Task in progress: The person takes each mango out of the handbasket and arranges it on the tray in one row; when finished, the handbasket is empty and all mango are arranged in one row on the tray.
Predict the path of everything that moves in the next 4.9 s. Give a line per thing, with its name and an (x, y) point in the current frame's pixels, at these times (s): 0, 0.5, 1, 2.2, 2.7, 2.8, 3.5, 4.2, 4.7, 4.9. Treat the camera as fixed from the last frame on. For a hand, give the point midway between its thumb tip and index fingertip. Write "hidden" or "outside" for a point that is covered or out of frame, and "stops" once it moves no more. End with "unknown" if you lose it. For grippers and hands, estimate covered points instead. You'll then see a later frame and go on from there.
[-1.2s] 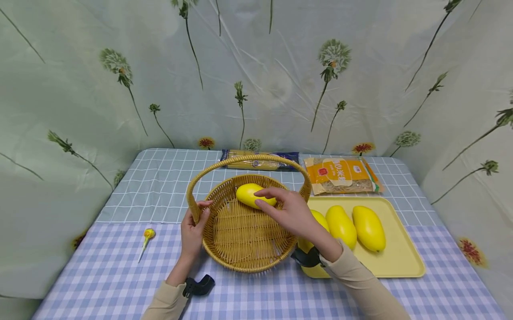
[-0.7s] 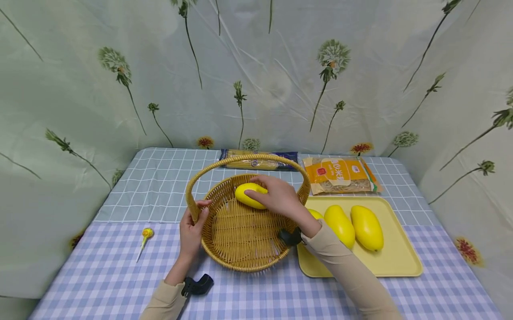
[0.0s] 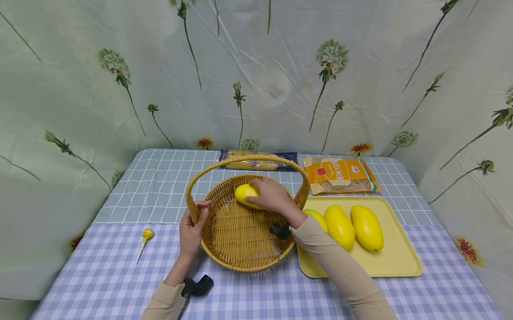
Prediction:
yellow mango: (252, 196) (252, 200) (253, 202) (257, 213) (255, 212) (253, 211) (250, 206) (257, 208) (269, 210) (279, 212)
right hand: (244, 192) (245, 196) (245, 198) (245, 208) (243, 207) (242, 206) (242, 199) (249, 202) (267, 209) (278, 210)

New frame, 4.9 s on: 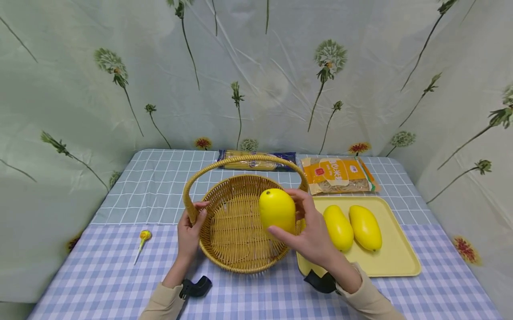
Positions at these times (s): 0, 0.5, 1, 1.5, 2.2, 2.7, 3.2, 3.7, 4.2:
yellow mango: (277, 212) (309, 211) (343, 206) (374, 200) (394, 207) (392, 214) (390, 221) stops
right hand: (277, 211) (310, 208) (347, 203) (381, 197) (398, 200) (397, 207) (394, 213) (395, 215) (400, 215)

